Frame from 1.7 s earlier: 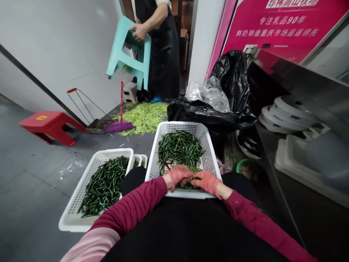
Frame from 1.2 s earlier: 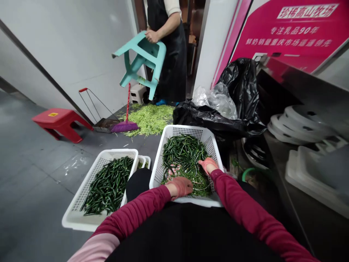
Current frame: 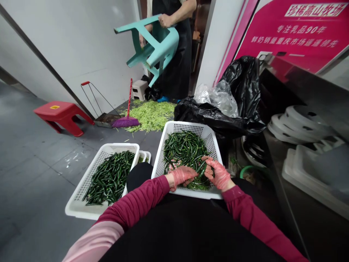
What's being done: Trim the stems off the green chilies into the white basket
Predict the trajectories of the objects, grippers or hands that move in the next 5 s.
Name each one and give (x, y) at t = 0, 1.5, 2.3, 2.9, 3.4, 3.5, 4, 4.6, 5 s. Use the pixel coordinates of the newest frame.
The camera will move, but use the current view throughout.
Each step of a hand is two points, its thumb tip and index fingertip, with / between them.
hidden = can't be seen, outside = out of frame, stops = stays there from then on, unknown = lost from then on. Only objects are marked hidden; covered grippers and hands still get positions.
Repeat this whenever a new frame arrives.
bunch of green chilies: (203, 169) hidden (201, 176) (202, 163) (205, 179) (205, 182) (207, 176) (210, 170) hidden
left hand: (199, 174)/(193, 179) (189, 179)/(187, 181) unknown
right hand: (208, 162)/(204, 159) (197, 158)/(200, 156) (196, 162)/(197, 163) (198, 157)/(199, 155) (199, 171)/(200, 172) (199, 172)/(200, 173) (197, 165)/(198, 160) (206, 161)/(205, 163) (202, 160)/(203, 160)

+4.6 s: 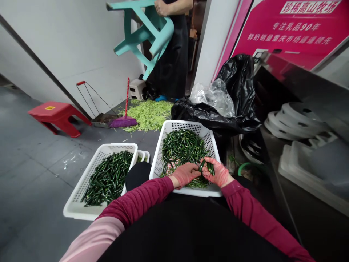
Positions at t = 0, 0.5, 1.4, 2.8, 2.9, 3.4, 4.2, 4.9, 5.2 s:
bunch of green chilies: (208, 168) hidden hidden (199, 173) (196, 175) (198, 179) (205, 175) (202, 175) (202, 179)
left hand: (200, 174)/(197, 176) (189, 179)/(182, 181) (195, 165)/(190, 173) (195, 163)/(194, 163) (195, 164)/(193, 166) (196, 164)/(190, 169) (194, 162)/(188, 175) (191, 167)/(194, 175) (200, 179)/(191, 183)

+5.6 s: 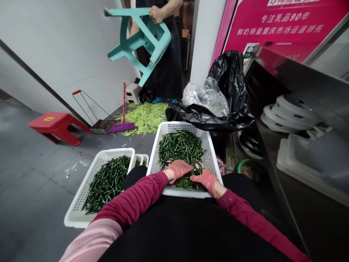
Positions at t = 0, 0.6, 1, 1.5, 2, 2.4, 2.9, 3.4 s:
bunch of green chilies: (197, 176) (210, 172) (204, 174) (204, 176) (205, 174) (206, 173) (200, 177) (202, 175)
left hand: (188, 176)/(187, 173) (195, 162)/(189, 164) (190, 163)/(186, 164) (191, 166)/(187, 169) (193, 173)/(188, 171) (194, 154)/(191, 155) (195, 162)/(194, 165) (184, 170)/(180, 169)
right hand: (190, 177)/(192, 173) (206, 164)/(206, 165) (200, 166)/(202, 168) (200, 167)/(200, 169) (200, 167)/(201, 166) (201, 166)/(202, 165) (196, 171)/(195, 170) (198, 167)/(198, 168)

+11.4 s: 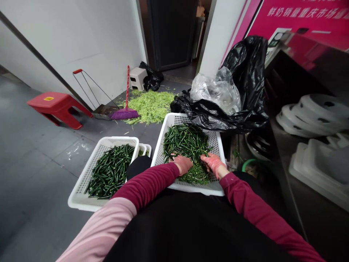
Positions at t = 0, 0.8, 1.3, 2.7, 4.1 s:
bunch of green chilies: hidden hidden (200, 174) (212, 162) (220, 174)
right hand: (201, 157)/(201, 158) (194, 162)/(196, 159) (195, 165)/(194, 166) (206, 160)/(207, 164) (212, 169)/(211, 166)

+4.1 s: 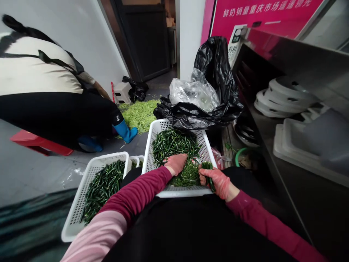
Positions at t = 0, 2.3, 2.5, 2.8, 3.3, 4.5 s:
bunch of green chilies: (208, 173) (194, 180) (192, 181) (196, 176) stops
right hand: (199, 170)/(199, 167) (187, 181)/(188, 179) (187, 185)/(190, 185) (189, 174)/(187, 171) (188, 171)/(187, 168) (188, 171)/(188, 171)

